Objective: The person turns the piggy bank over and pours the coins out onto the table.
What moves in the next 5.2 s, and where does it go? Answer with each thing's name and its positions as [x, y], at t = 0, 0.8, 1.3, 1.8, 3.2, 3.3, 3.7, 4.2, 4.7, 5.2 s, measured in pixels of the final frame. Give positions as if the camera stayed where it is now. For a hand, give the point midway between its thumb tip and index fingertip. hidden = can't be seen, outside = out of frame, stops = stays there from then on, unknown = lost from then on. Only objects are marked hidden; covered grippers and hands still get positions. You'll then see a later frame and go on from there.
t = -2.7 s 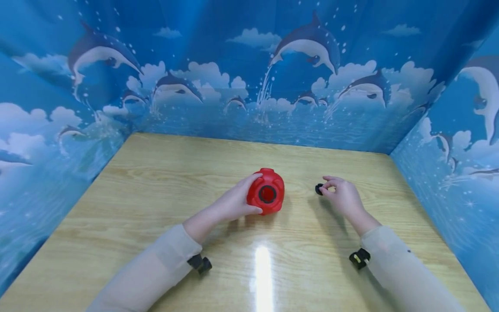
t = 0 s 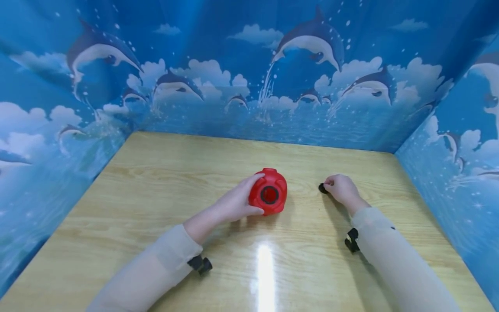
left hand: [265, 193] [264, 193] [264, 194] [263, 187] [260, 179] [260, 179] [265, 183] [261, 181] [259, 175] [260, 176]
right hand: [325, 186] [314, 185] [288, 184] [281, 186] [282, 185] [282, 184] [284, 184] [283, 182] stops

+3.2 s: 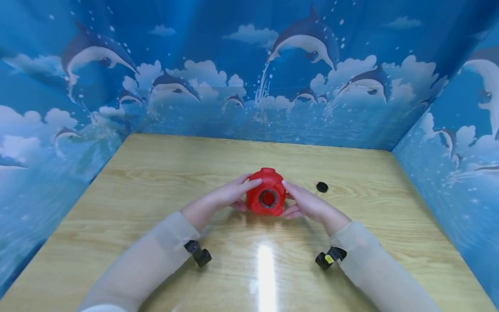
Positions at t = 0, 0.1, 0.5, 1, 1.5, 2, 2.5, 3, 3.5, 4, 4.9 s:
red piggy bank: [267, 192] [267, 192] [267, 190] [266, 189] [266, 187] [267, 185] [267, 185] [267, 184] [268, 184] stops

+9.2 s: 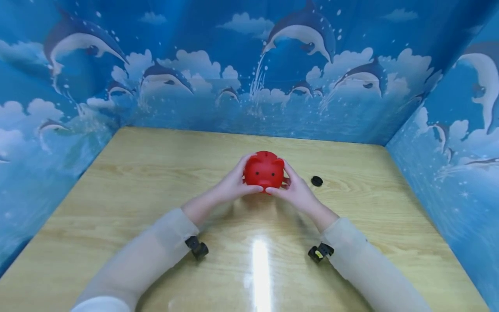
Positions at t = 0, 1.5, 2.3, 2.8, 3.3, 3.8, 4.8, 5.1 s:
red piggy bank: [264, 172] [263, 170] [264, 160] [264, 158] [264, 162] [263, 166] [264, 165] [266, 162]
left hand: [261, 172] [259, 165] [260, 163] stops
right hand: [271, 172] [267, 168] [270, 165] [270, 164] [270, 163] [270, 166] [270, 165] [272, 162]

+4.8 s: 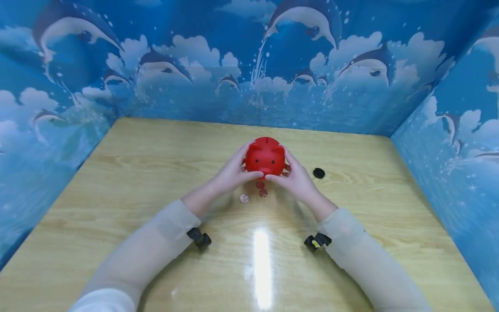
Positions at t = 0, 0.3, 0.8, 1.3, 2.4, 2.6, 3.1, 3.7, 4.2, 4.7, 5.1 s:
red piggy bank: [265, 158] [266, 155] [269, 144] [265, 158] [267, 156] [268, 156] [268, 150] [268, 144] [266, 147] [265, 155] [267, 151]

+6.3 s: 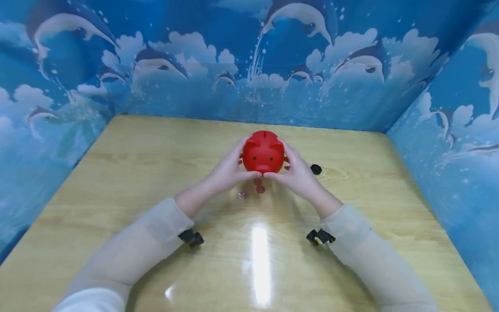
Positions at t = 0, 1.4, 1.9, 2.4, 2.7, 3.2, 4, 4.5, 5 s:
red piggy bank: [263, 153] [262, 144] [265, 135] [260, 157] [261, 157] [263, 152] [265, 136] [264, 140] [263, 150]

